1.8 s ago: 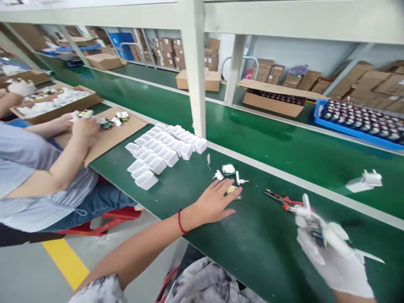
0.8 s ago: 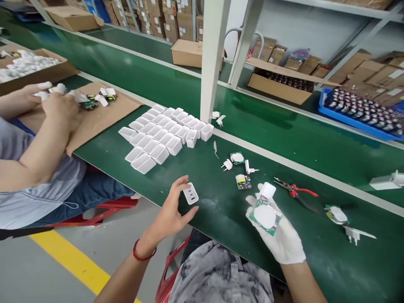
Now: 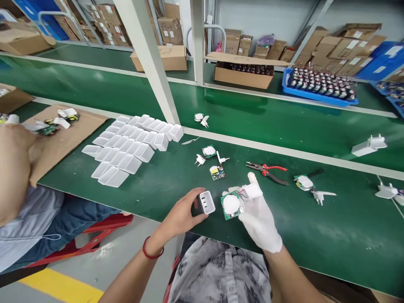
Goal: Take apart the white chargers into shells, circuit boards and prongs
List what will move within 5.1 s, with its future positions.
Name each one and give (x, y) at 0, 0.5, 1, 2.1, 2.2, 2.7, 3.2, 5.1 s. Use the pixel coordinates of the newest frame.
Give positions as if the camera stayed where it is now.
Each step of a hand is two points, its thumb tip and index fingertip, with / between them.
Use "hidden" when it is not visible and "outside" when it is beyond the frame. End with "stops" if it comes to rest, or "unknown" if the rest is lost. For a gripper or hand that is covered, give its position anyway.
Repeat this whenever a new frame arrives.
white charger shell: (206, 202) (222, 210) (238, 212) (231, 219) (229, 218) (259, 211) (280, 225) (365, 148)
green circuit board with prongs: (232, 205) (229, 214) (240, 214) (241, 210) (239, 208) (236, 209) (243, 213) hidden
green circuit board with prongs: (199, 118) (199, 118) (199, 118) (199, 118) (199, 118) (199, 118) (199, 118) (296, 164)
left hand: (203, 213)/(206, 192) (218, 223)/(227, 195) (226, 225)/(238, 196) (241, 233)/(241, 199) (241, 233)/(241, 199) (230, 219)/(234, 197) (242, 223)/(242, 199) unknown
right hand: (240, 211)/(252, 172) (236, 235)/(262, 187) (243, 237)/(266, 190) (242, 212)/(240, 196) (242, 211)/(240, 195) (245, 214)/(232, 191) (253, 221)/(243, 196) (295, 164)/(301, 161)

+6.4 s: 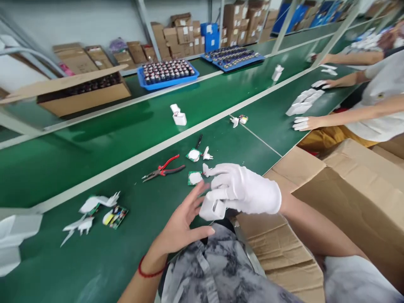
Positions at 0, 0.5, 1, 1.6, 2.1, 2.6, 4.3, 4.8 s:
white charger with loose prong cap: (213, 206) (144, 240) (137, 228) (131, 224) (154, 211) (233, 160) (235, 136) (187, 106)
left hand: (210, 227)/(204, 187) (178, 245)/(162, 211) (176, 232)/(161, 205) (176, 215)/(159, 200) (186, 209)/(173, 189) (222, 170)/(219, 154) (210, 204)/(213, 186) unknown
right hand: (218, 200)/(208, 200) (176, 236)/(171, 185) (165, 239)/(162, 201) (170, 203)/(170, 207) (183, 195)/(177, 199) (221, 163)/(216, 159) (235, 137)/(232, 140) (194, 110)/(197, 105)

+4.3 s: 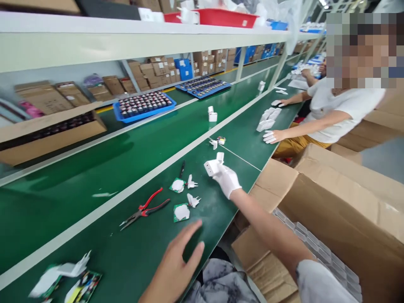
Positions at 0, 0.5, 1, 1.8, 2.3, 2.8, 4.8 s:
green circuit board with prongs: (181, 213) (181, 213) (181, 213) (177, 215) (172, 241) (179, 231) hidden
white charger with loose prong cap: (213, 167) (177, 139) (225, 116) stops
white charger shell: hidden hidden hidden outside outside (146, 287) hidden
right hand: (217, 162)/(215, 164) (176, 139)/(178, 134) (189, 156)/(190, 150) (182, 217)/(173, 205) (178, 241)/(165, 227) (190, 234)/(180, 217) (200, 207)/(199, 198)

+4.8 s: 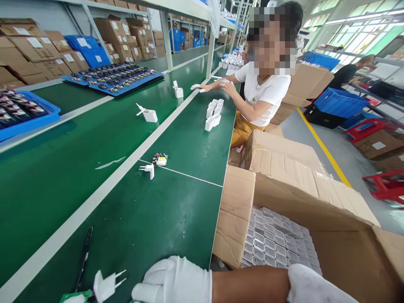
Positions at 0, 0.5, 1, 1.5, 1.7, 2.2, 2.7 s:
right hand: outside/(136, 299) outside outside unknown

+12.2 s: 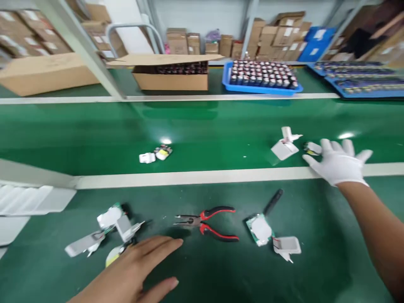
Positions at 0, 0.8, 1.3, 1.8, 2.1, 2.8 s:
green circuit board with prongs: (163, 152) (182, 144) outside outside outside outside
right hand: (306, 151)/(316, 146) outside/(323, 287) outside outside outside unknown

